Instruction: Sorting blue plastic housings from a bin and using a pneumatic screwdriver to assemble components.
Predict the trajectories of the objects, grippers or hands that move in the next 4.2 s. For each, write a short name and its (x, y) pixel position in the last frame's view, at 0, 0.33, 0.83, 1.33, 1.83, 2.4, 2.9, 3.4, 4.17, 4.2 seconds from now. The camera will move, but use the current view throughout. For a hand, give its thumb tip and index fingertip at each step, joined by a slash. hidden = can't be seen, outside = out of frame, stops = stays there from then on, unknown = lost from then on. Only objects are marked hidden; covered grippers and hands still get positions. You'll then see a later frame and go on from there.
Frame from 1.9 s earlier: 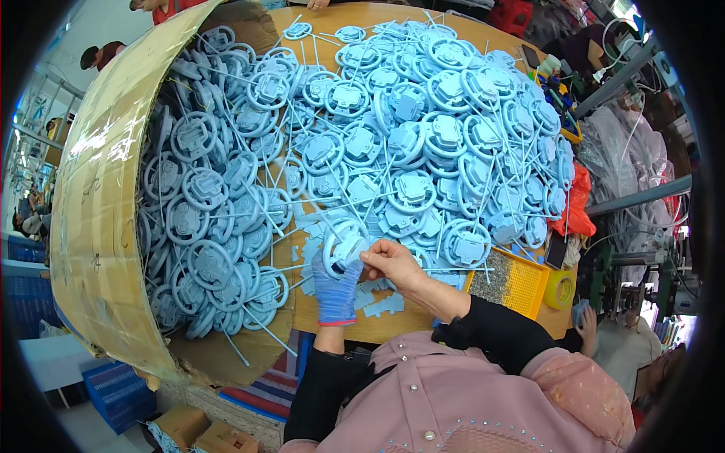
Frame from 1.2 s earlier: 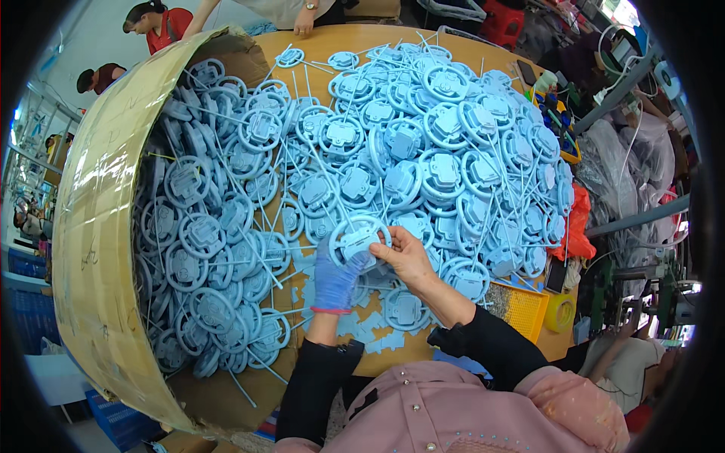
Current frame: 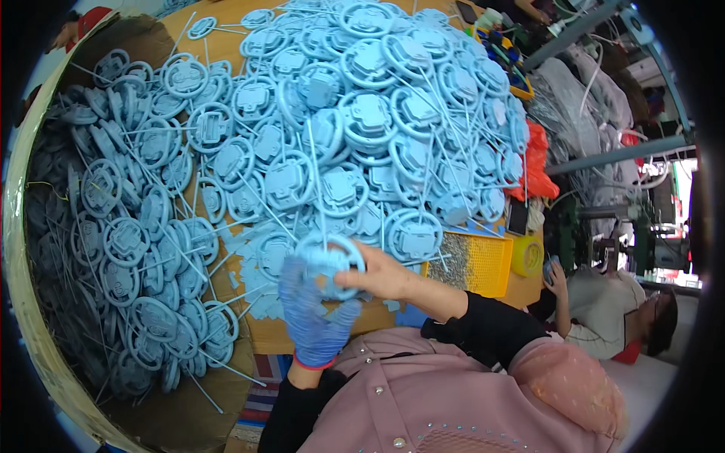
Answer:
blue ring housing with stem: (328, 266) (353, 323) (320, 220) (310, 307) (301, 291) (326, 267) (321, 263) (321, 238) hidden hidden
small blue cover plate: hidden hidden hidden hidden hidden (329, 264) (323, 248) (323, 231) hidden hidden
left hand: (359, 293)/(340, 273) (352, 324)/(344, 302) (321, 228)/(305, 212) (303, 307)/(297, 285) (300, 288)/(287, 269) (319, 262)/(310, 244) (319, 261)/(309, 237) (327, 241)/(305, 222) (223, 285)/(221, 282) (227, 283)/(226, 279)
right hand: (336, 274)/(328, 247) (396, 294)/(396, 250) (361, 218)/(375, 165) (382, 264)/(377, 256) (354, 277)/(347, 263) (365, 280)/(352, 267) (341, 255)/(341, 222) (337, 234)/(342, 224) (370, 213)/(372, 199) (376, 214)/(378, 200)

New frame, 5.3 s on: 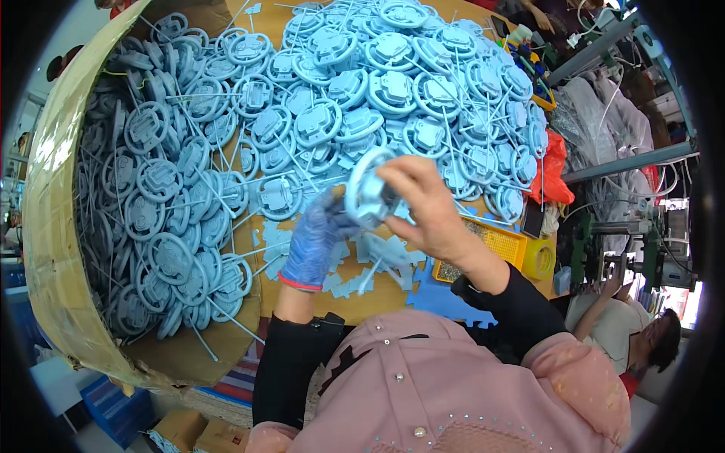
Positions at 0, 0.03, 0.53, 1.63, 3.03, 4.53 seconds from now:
blue ring housing with stem: (372, 187) (366, 196) (279, 261) (292, 283) (287, 292) (340, 232)
blue ring housing with stem: (385, 247) (385, 247) (364, 279) (374, 203) hidden hidden
blue ring housing with stem: (323, 218) (323, 218) (323, 218) (323, 218) (339, 132) (316, 122)
left hand: (335, 203)/(332, 186) (333, 201)/(341, 185) (265, 257)/(277, 242) (263, 285)/(276, 265) (266, 298)/(274, 276) (331, 230)/(326, 217)
right hand: (395, 216)/(390, 171) (388, 221)/(374, 183) (383, 299)/(360, 282) (372, 229)/(360, 197) (341, 138)/(346, 115) (368, 208)/(369, 206)

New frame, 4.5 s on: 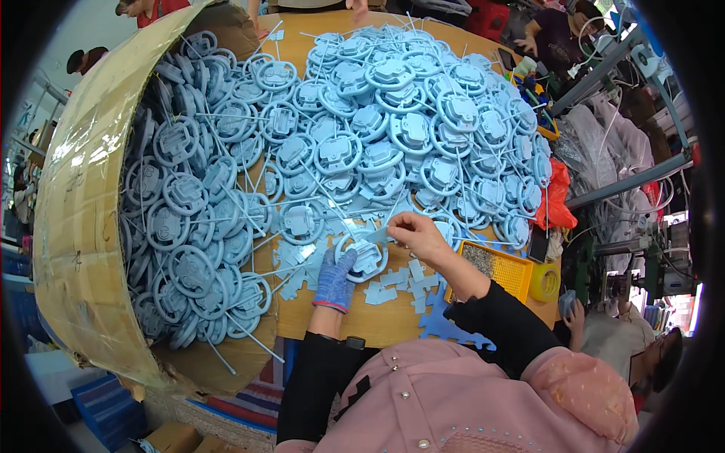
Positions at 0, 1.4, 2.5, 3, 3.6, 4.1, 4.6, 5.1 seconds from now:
blue ring housing with stem: (361, 255) (375, 208) (354, 132) (354, 132) (354, 132) (354, 132) (354, 132) hidden
blue ring housing with stem: (279, 122) (279, 122) (290, 106) (343, 245) (344, 238) (350, 238) (397, 134) (355, 133)
small blue cover plate: (377, 236) (375, 206) (354, 132) (354, 132) (354, 132) (354, 132) (354, 132) hidden
small blue cover plate: hidden hidden hidden (390, 233) (366, 235) (353, 237) (397, 134) (355, 133)
left hand: (353, 253)/(347, 241) (386, 216)/(363, 197) (296, 112)/(269, 107) (351, 248)/(329, 233) (350, 244)/(328, 233) (360, 243)/(338, 224) (376, 222)/(348, 199) (343, 272)/(308, 251)
right hand: (389, 232)/(390, 231) (385, 217)/(385, 208) (423, 289)/(424, 269) (397, 242)/(396, 236) (373, 235)/(374, 233) (370, 230)/(370, 221) (413, 153)/(409, 146) (368, 250)/(362, 232)

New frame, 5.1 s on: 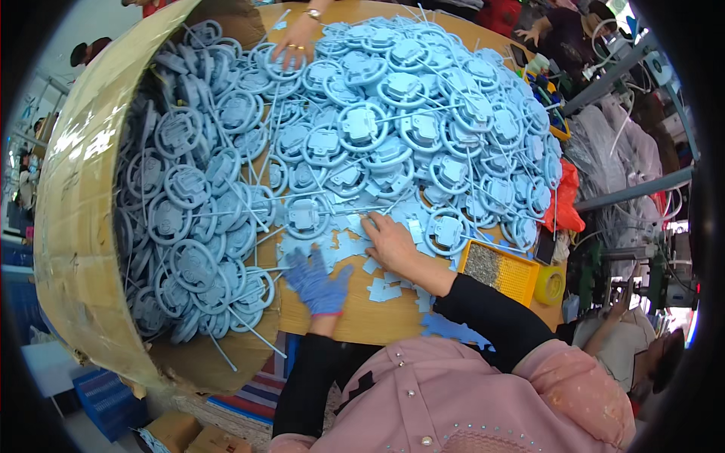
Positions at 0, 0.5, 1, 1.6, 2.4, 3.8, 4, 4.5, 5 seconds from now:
blue ring housing with stem: hidden hidden (284, 266) (362, 277) (378, 261) (364, 129) stops
blue ring housing with stem: hidden hidden hidden (281, 252) (281, 252) (314, 269) (332, 265) (349, 254) (364, 249)
small blue cover plate: hidden hidden (369, 269) (375, 276) (380, 261) (364, 129) stops
small blue cover plate: hidden hidden hidden hidden hidden (380, 248) (363, 254) (358, 258) (366, 249)
left hand: (348, 267)/(312, 245) (330, 265)/(311, 249) (301, 279)/(285, 259) (352, 280)/(337, 259) (377, 269)/(354, 240) (305, 263)/(306, 255) (309, 262)/(329, 254) (360, 264)/(344, 243) (366, 260)/(356, 241)
right hand: (374, 247)/(369, 228) (407, 230)/(401, 222) (378, 263)/(371, 261) (380, 267)/(376, 266) (393, 256)/(391, 248) (385, 258)/(387, 244) (373, 255)/(374, 254) (366, 256)/(369, 266) (377, 248)/(376, 239)

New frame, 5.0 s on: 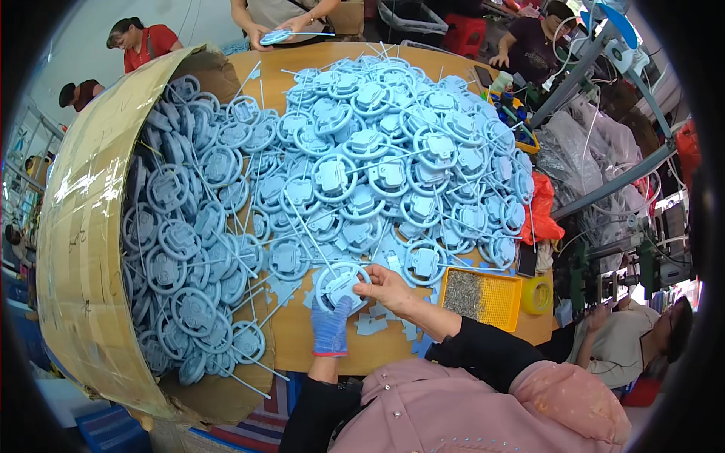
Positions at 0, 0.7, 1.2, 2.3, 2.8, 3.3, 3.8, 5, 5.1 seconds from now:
blue ring housing with stem: (342, 288) (326, 180) (326, 180) (326, 180) (326, 180) (326, 180) (326, 180) hidden hidden
blue ring housing with stem: hidden hidden (252, 248) (333, 271) (320, 312) (304, 285) (316, 274) (329, 186) (329, 186)
small blue cover plate: (344, 288) (326, 180) (326, 180) (326, 180) (326, 180) (326, 180) (326, 180) hidden hidden
small blue cover plate: hidden hidden hidden hidden hidden (366, 272) (326, 274) (329, 186) (329, 186)
left hand: (347, 297)/(336, 280) (244, 286)/(247, 289) (232, 262)/(245, 256) (321, 285)/(316, 280) (316, 317)/(325, 296) (290, 286)/(303, 276) (314, 284)/(300, 264) (297, 307)/(265, 289) (299, 305)/(266, 286)
right hand: (355, 286)/(355, 277) (355, 262)/(352, 255) (316, 268)/(307, 254) (340, 281)/(335, 258) (367, 298)/(362, 269) (371, 273)/(369, 262) (332, 274)/(333, 280) (353, 287)/(351, 268) (355, 289)/(353, 270)

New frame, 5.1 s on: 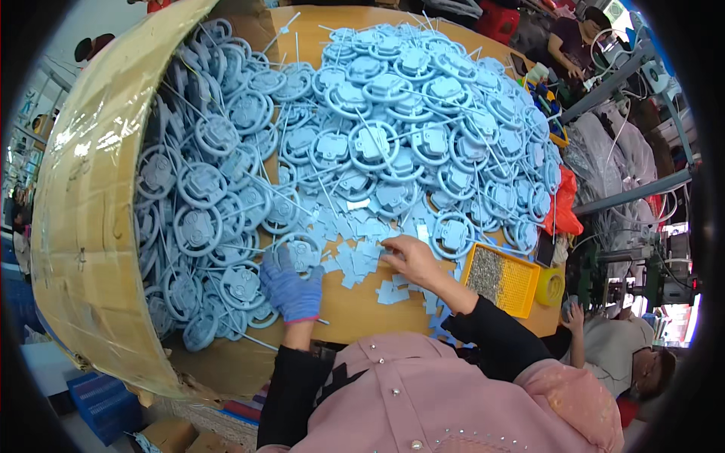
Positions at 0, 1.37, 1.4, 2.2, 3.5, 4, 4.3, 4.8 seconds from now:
blue ring housing with stem: (297, 255) (337, 269) (335, 267) (342, 203) (389, 76) stops
blue ring housing with stem: hidden hidden hidden hidden (284, 214) (361, 208) (429, 198) (351, 299)
small blue cover plate: (370, 249) (320, 232) (325, 228) (351, 208) (389, 76) stops
left hand: (321, 270)/(289, 246) (327, 247)/(330, 234) (325, 242)/(329, 228) (346, 217)/(326, 197) (242, 235)/(240, 235) (298, 205)/(295, 198) (340, 244)/(351, 250) (326, 281)/(341, 265)
right hand: (384, 257)/(382, 238) (342, 234)/(332, 211) (350, 227)/(342, 204) (362, 218)/(363, 210) (305, 232)/(313, 217) (369, 209)/(363, 200) (430, 230)/(440, 187) (374, 307)/(351, 292)

